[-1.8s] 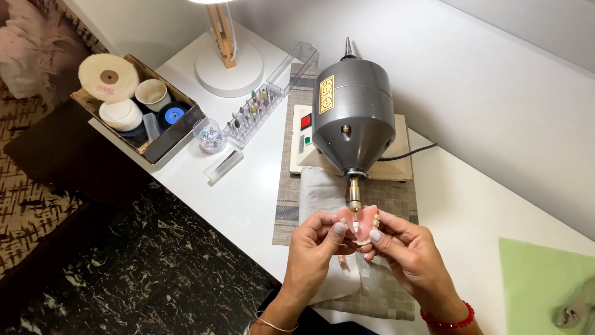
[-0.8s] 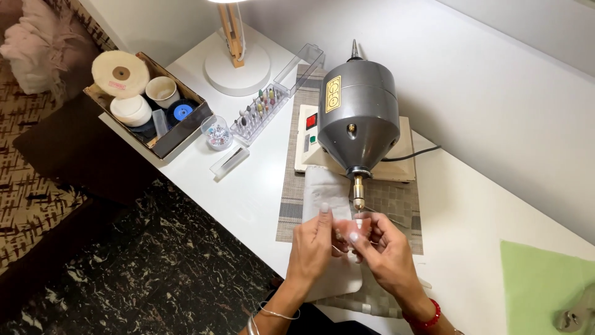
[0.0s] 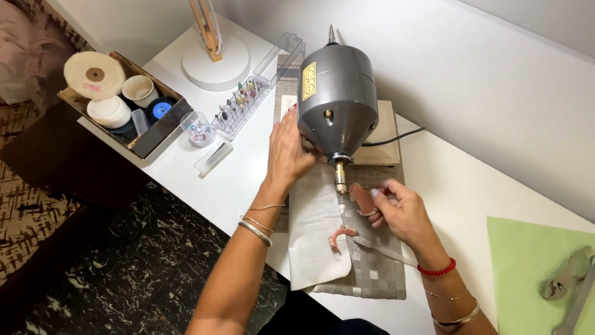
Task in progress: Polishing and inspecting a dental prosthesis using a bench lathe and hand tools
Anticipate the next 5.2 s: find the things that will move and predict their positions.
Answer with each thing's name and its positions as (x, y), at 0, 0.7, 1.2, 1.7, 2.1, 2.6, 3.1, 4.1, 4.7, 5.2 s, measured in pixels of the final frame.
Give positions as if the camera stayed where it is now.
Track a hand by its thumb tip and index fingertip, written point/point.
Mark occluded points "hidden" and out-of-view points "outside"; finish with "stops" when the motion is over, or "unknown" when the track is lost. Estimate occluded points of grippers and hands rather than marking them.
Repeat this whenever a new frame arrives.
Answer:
metal pliers: (563, 281) (563, 281) (563, 281) (563, 281) (563, 281) (592, 283) outside (342, 136) (345, 164) (318, 157)
steel combination wrench: (578, 302) (578, 302) (578, 302) (578, 302) (578, 302) (578, 302) (578, 302) (589, 290) (425, 244) (380, 212)
left hand: (323, 153)/(299, 109) (298, 183)/(296, 200) (314, 236)/(309, 255) (351, 179)/(359, 181) (348, 176)/(336, 194) (316, 203)/(325, 200) (342, 269)/(346, 281) (342, 134)/(356, 158) (361, 128)/(375, 145) (280, 100)/(296, 117)
right hand: (373, 192)/(370, 191) (393, 192)/(383, 183) (393, 206)/(386, 214) (396, 231)/(390, 221) (588, 295)/(587, 295) (575, 291)/outside (587, 291)/(585, 279) (574, 297)/(580, 310) (446, 254)/(427, 236) (389, 215)/(373, 204)

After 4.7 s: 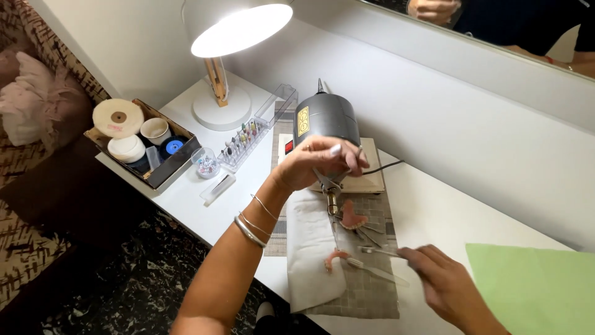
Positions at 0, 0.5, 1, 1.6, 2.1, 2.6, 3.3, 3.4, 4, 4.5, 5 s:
metal pliers: (329, 181) (308, 177) (320, 165) (374, 185) (364, 190) (356, 195) stops
steel combination wrench: (404, 256) (363, 228) (360, 228) (361, 270) (349, 275) (342, 273) stops
white-tipped polishing bur: (335, 224) (335, 224) (335, 224) (335, 224) hidden hidden (347, 229) (306, 224) (237, 145) (233, 144) hidden
left hand: (339, 152)/(351, 166) (279, 134)/(291, 146) (322, 111)/(334, 142) (409, 190)/(396, 188) (390, 184)/(385, 168) (340, 205)/(345, 216) (322, 199)/(331, 214) (299, 205)/(306, 209) (209, 190)/(211, 184) (207, 200)/(205, 196) (194, 199)/(199, 199)
right hand: (424, 265)/(406, 250) (372, 231)/(358, 222) (363, 234)/(356, 229) (375, 274)/(357, 260) (354, 280)/(350, 267) (336, 222)/(336, 242) (339, 240)/(339, 234) (303, 231)/(306, 226) (241, 143)/(234, 142) (235, 143)/(230, 144) (232, 190)/(225, 190)

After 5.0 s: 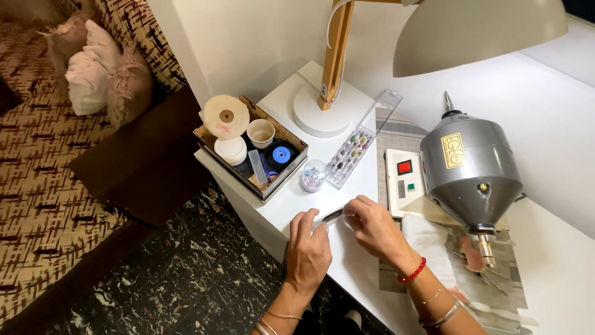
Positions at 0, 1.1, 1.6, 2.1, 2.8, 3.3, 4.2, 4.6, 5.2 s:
dark sandpaper strip: hidden (348, 232) (432, 301) (452, 258) (481, 261) (483, 261) (454, 265) (460, 265) (444, 280)
left hand: (321, 225)/(324, 225) (330, 225)/(328, 220) (447, 302)/(454, 287) (480, 268)/(483, 270) (504, 256)/(513, 270) (507, 258)/(516, 272) (493, 253)/(491, 255) (505, 252)/(500, 268) (470, 279)/(458, 276)
right hand: (355, 217)/(348, 217) (369, 239)/(364, 241) (475, 330)/(461, 313) (523, 304)/(516, 300) (505, 306)/(498, 301) (513, 307)/(516, 302) (506, 268)/(495, 279) (500, 263)/(482, 271) (570, 266)/(563, 255)

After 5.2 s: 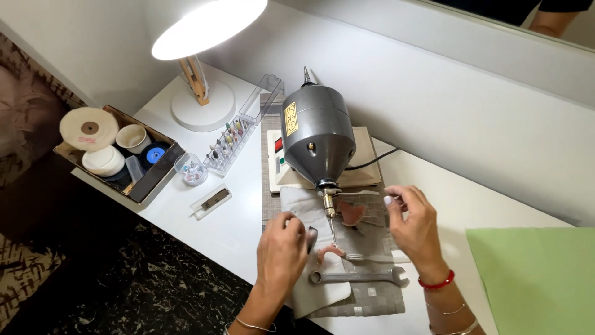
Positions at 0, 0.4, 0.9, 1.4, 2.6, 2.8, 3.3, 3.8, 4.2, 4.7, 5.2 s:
metal pliers: (353, 193) (350, 194) (369, 169) (349, 176) (348, 182) (344, 182) (332, 170) (330, 166) (372, 169) (504, 275) (542, 253)
steel combination wrench: (359, 276) (359, 276) (351, 278) (348, 279) (373, 229) (370, 225) (365, 220) (361, 220) (378, 252) (504, 293) (539, 265)
left hand: (312, 231)/(302, 230) (371, 203)/(375, 191) (365, 179)/(382, 163) (398, 129)/(407, 156) (426, 152)/(400, 166) (424, 157)/(396, 165) (372, 132)/(382, 134) (371, 131)/(369, 139) (387, 153)/(407, 167) (527, 253)/(509, 252) (320, 249)/(317, 246)
right hand: (389, 199)/(386, 191) (364, 276)/(360, 269) (375, 280)/(354, 272) (372, 288)/(355, 276) (396, 241)/(367, 224) (392, 238)/(366, 219) (372, 225)/(361, 224) (368, 225)/(358, 226) (367, 256)/(363, 254) (482, 289)/(472, 279) (540, 273)/(552, 269)

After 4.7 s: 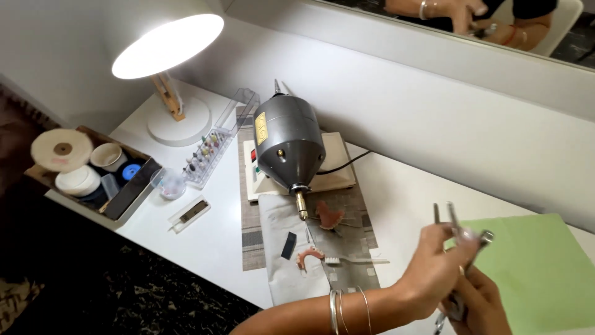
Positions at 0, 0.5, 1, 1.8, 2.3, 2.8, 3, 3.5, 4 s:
metal pliers: (450, 256) (508, 241) (505, 246) (485, 255) stops
steel combination wrench: (463, 277) (507, 253) (509, 256) (475, 260) stops
dark sandpaper strip: (289, 246) (290, 237) (294, 241) (308, 257) (306, 258) (307, 261) (307, 261) (310, 260) (313, 257)
left hand: (469, 234)/(461, 237) (296, 252)/(293, 249) (300, 247)/(301, 247) (310, 265)/(313, 260) (305, 260)/(304, 250) (302, 250)/(303, 246) (301, 247)/(302, 247) (301, 247)/(300, 254) (301, 249)/(302, 252)
right hand: (448, 278)/(439, 269) (509, 261)/(520, 256) (507, 261)/(516, 251) (310, 258)/(306, 254) (308, 254)/(308, 257) (311, 249)/(318, 241) (311, 247)/(319, 240) (308, 243)/(318, 233) (307, 242)/(315, 230)

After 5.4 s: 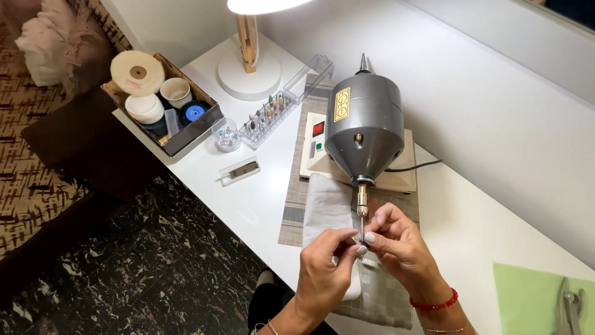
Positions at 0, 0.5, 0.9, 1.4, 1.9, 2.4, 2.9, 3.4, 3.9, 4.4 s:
pink horseshoe-shaped partial denture: hidden hidden hidden (357, 253) (364, 264) (362, 265) (377, 244) (383, 234) (378, 230) (383, 234)
left hand: (361, 246)/(356, 233) (367, 251)/(352, 217) (336, 170)/(330, 123) (331, 198)/(333, 181) (348, 254)/(343, 258) (359, 260)/(360, 251) (357, 246)/(357, 245) (357, 237)/(356, 243) (355, 230)/(354, 238) (359, 227)/(359, 236)
right hand: (368, 236)/(381, 227) (375, 231)/(380, 222) (335, 245)/(339, 231) (373, 255)/(356, 219) (373, 267)/(375, 249) (366, 271)/(367, 256) (380, 250)/(380, 239) (385, 236)/(382, 230) (383, 233)/(379, 229) (389, 237)/(387, 235)

